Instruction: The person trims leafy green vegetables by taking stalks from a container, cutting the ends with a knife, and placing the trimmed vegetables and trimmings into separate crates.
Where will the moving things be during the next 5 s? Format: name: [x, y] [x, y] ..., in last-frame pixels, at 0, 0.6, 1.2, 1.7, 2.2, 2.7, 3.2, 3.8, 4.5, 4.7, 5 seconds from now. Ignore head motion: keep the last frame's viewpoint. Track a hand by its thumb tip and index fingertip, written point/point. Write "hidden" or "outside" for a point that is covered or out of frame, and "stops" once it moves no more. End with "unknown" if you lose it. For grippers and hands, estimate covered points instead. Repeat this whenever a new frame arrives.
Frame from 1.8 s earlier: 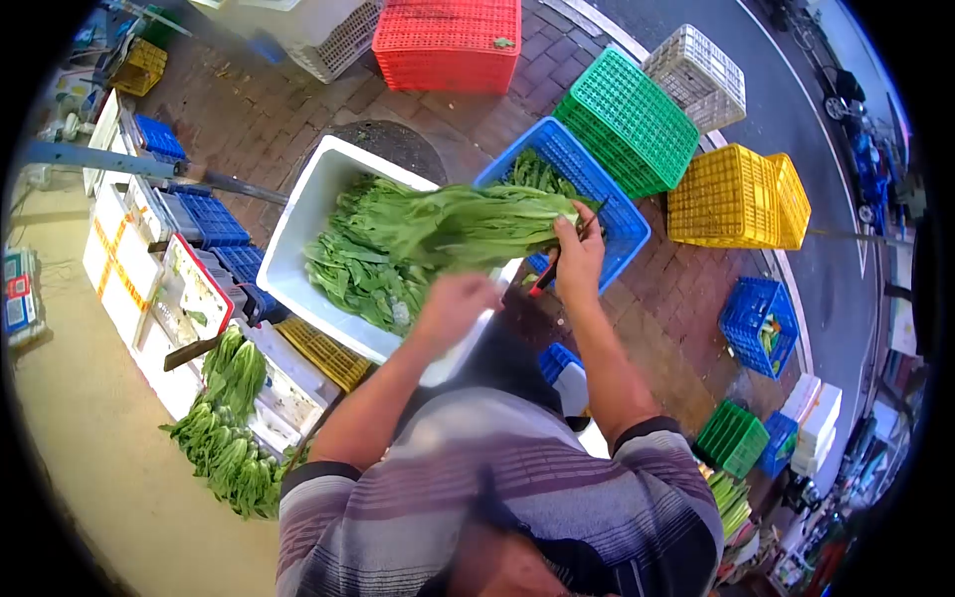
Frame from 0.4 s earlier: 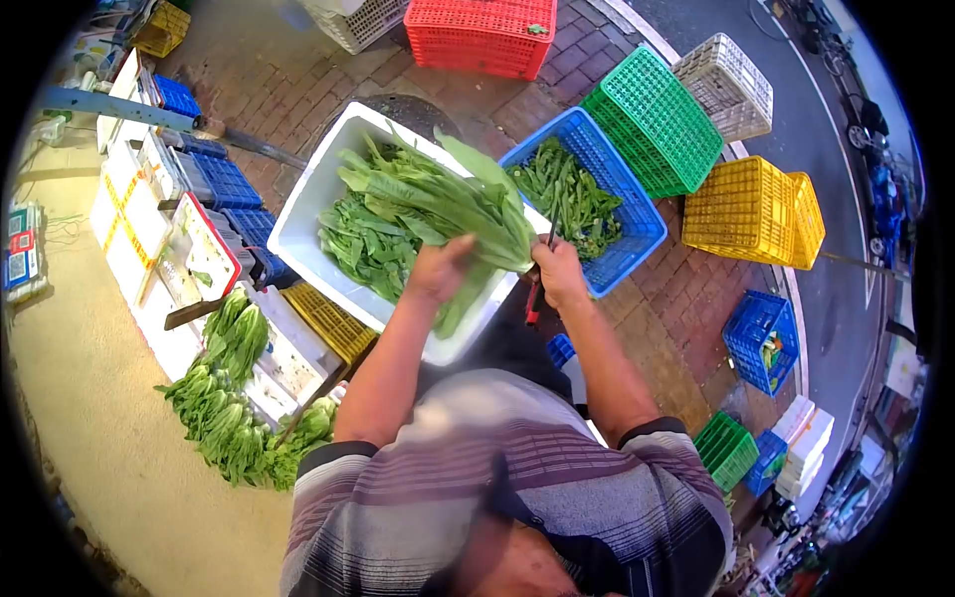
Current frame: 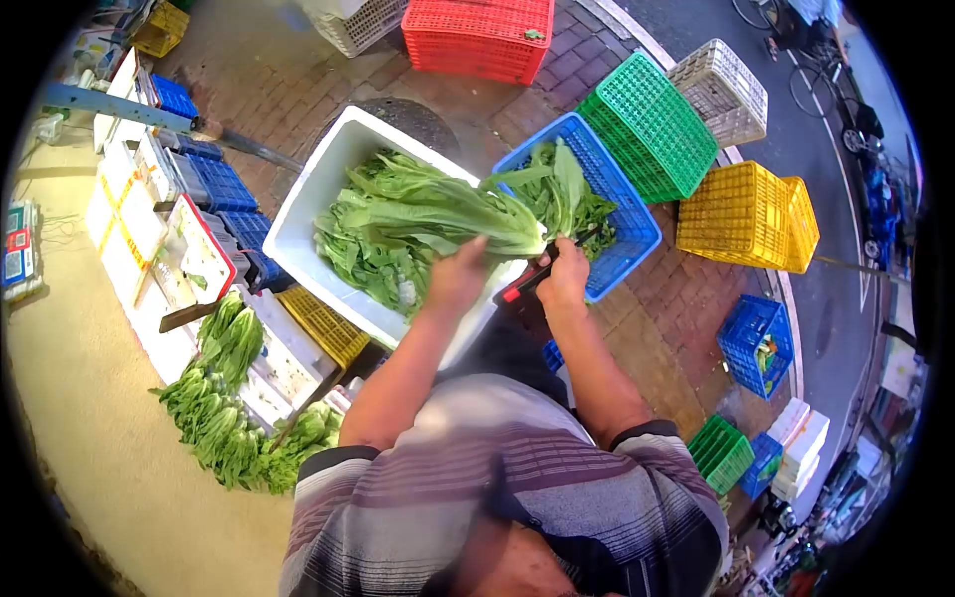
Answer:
knife with red and black handle: [531, 276] [574, 292] [511, 303] [480, 317] [395, 307] [382, 316] [422, 282] [349, 218] [401, 208] [432, 215] [403, 213]
long green lettuce head: [455, 213] [441, 220] [457, 208] [391, 228] [180, 409] [183, 407] [196, 400] stops
long green lettuce head: hidden hidden hidden hidden hidden hidden hidden hidden [333, 237] [326, 258] [337, 265]
left hand: [491, 250]/[481, 224] [454, 220]/[464, 214] [445, 246]/[465, 241] [397, 248]/[399, 237] [193, 402]/[198, 394] [192, 404]/[201, 409] [193, 419]/[202, 423] [304, 284]/[310, 278] [328, 242]/[323, 245] [329, 249]/[318, 242] [346, 262]/[336, 245]
right hand: [559, 236]/[556, 241] [574, 235]/[584, 224] [514, 244]/[498, 248] [456, 258]/[446, 274] [350, 271]/[358, 279] [349, 281]/[358, 289] [395, 260]/[405, 261] [352, 229]/[359, 218] [385, 209]/[395, 203] [404, 202]/[420, 198] [397, 215]/[398, 202]

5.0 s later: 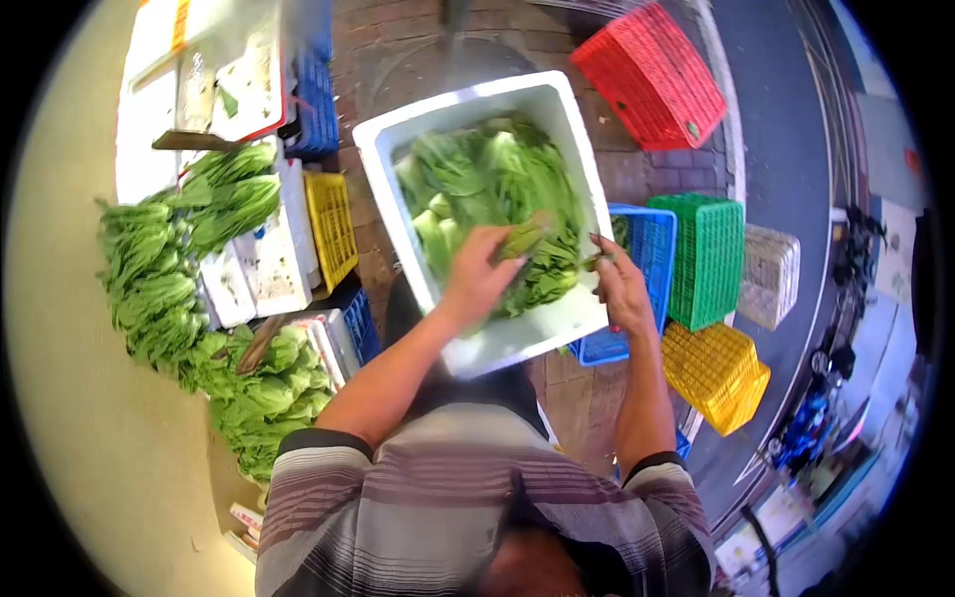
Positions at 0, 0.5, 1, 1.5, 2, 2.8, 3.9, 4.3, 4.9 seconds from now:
knife with red and black handle: [600, 261] [662, 349] [730, 386] [722, 411] [706, 427] [664, 414] [613, 382] [594, 341] [549, 321]
long green lettuce head: [500, 257] [636, 371] [713, 396] [729, 401] [735, 409] [720, 365] [666, 272] [254, 278] [135, 285]
left hand: [516, 263]/[513, 235] [612, 334]/[643, 323] [693, 375]/[717, 362] [714, 375]/[718, 361] [742, 368]/[743, 357] [692, 361]/[690, 363] [622, 321]/[610, 287] [294, 286]/[293, 263] [148, 286]/[158, 298]
right hand: [601, 263]/[595, 241] [660, 368]/[675, 322] [726, 392]/[730, 370] [746, 387]/[736, 373] [727, 397]/[729, 390] [660, 411]/[673, 404] [648, 354]/[637, 353] [609, 297]/[602, 303] [540, 272]/[542, 278]

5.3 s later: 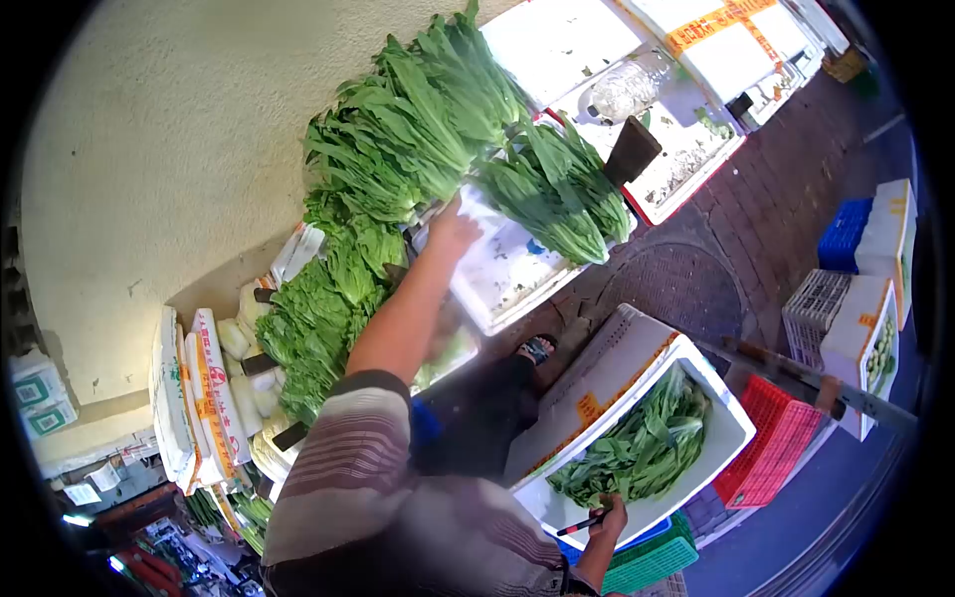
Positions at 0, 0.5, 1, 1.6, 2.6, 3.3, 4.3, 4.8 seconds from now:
knife with red and black handle: [585, 522] [586, 516] [580, 514] [638, 489] [629, 510] [644, 591] outside outside
long green lettuce head: hidden hidden hidden [667, 435] [631, 464] [623, 550] [611, 579] [607, 580]
left hand: [456, 196]/[462, 206] [457, 178]/[460, 196] [437, 105]/[418, 99] [484, 134]/[462, 110] [667, 464]/[674, 437] [634, 581]/[659, 567] outside outside
right hand: [618, 495]/[613, 496] [624, 486]/[616, 486] [611, 484]/[608, 485] [661, 465]/[658, 466] [637, 491]/[653, 475] [638, 595]/[661, 585] outside outside

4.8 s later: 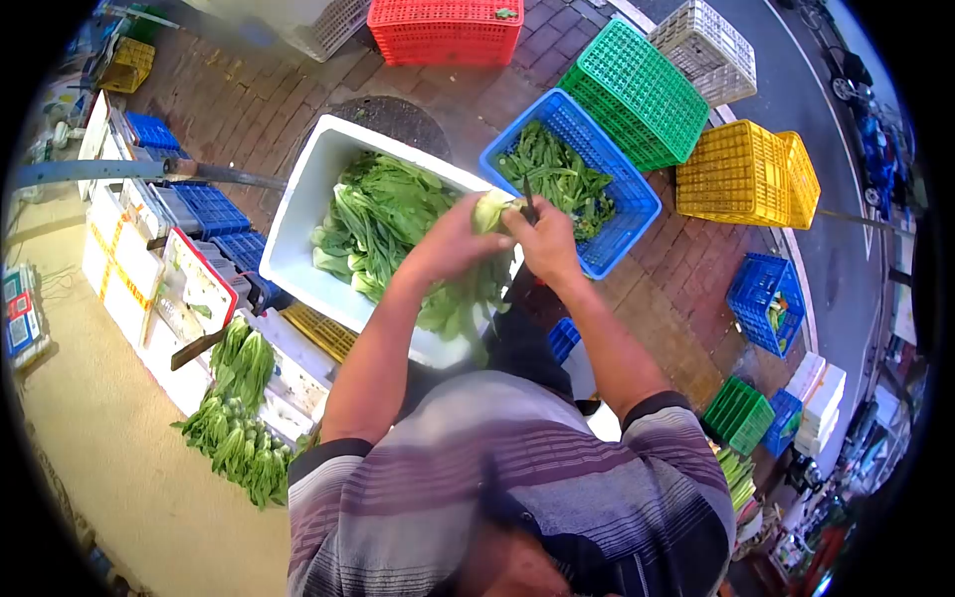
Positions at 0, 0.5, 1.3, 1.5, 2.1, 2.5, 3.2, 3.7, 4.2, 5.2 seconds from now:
knife with red and black handle: [530, 212] [642, 221] [534, 246] [495, 249] [454, 271] [450, 255] [333, 192] [408, 243] [425, 244] [449, 251]
long green lettuce head: [470, 261] [447, 234] [226, 361] [205, 459] [239, 454] [239, 454] [239, 454] [239, 454] [239, 454] hidden
long green lettuce head: [406, 194] [406, 194] [406, 194] [406, 194] [406, 194] [406, 194] [406, 195] [393, 212] [386, 209] [405, 217]
left hand: [509, 239]/[502, 200] [393, 202]/[396, 192] [251, 408]/[254, 393] [236, 476]/[228, 462] [255, 461]/[239, 445] [257, 455]/[243, 434] [342, 326]/[352, 320] [378, 273]/[399, 267] [382, 230]/[392, 221] [417, 231]/[426, 229]
right hand: [508, 213]/[512, 212] [632, 178]/[642, 164] [500, 214]/[502, 213] [458, 230]/[461, 229] [416, 255]/[416, 255] [410, 224]/[422, 225] [341, 193]/[335, 187] [373, 210]/[384, 197] [424, 259]/[428, 220] [459, 266]/[450, 234]

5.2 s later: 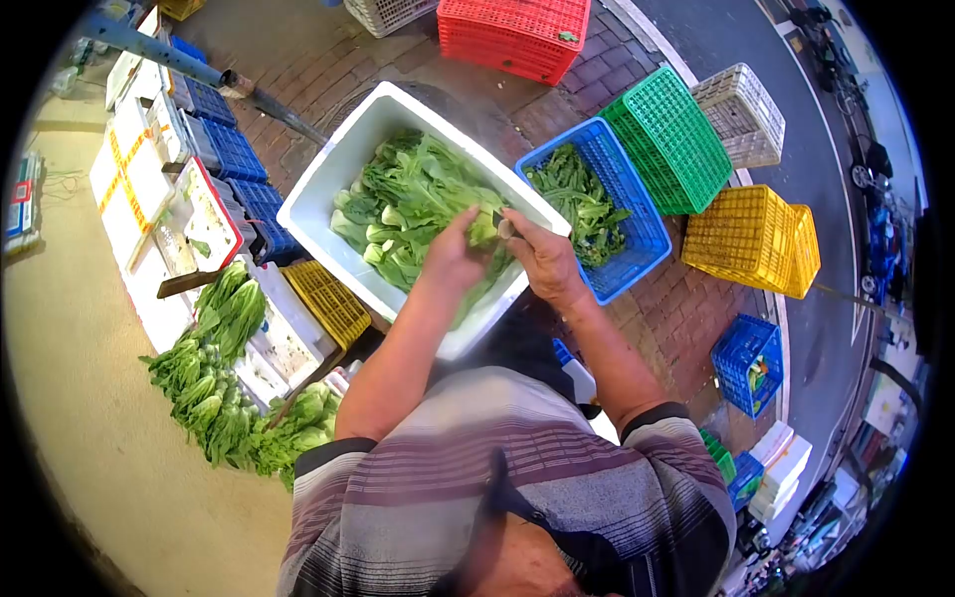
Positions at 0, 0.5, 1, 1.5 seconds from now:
knife with red and black handle: [504, 227] [572, 284] [547, 275] [541, 286]
long green lettuce head: [451, 194] [481, 183] [520, 178] [515, 195]
left hand: [472, 204]/[479, 206] [516, 196]/[521, 200] [508, 203]/[510, 206] [505, 200]/[520, 195]
right hand: [511, 243]/[510, 212] [563, 231]/[565, 216] [552, 225]/[546, 219] [543, 239]/[539, 240]

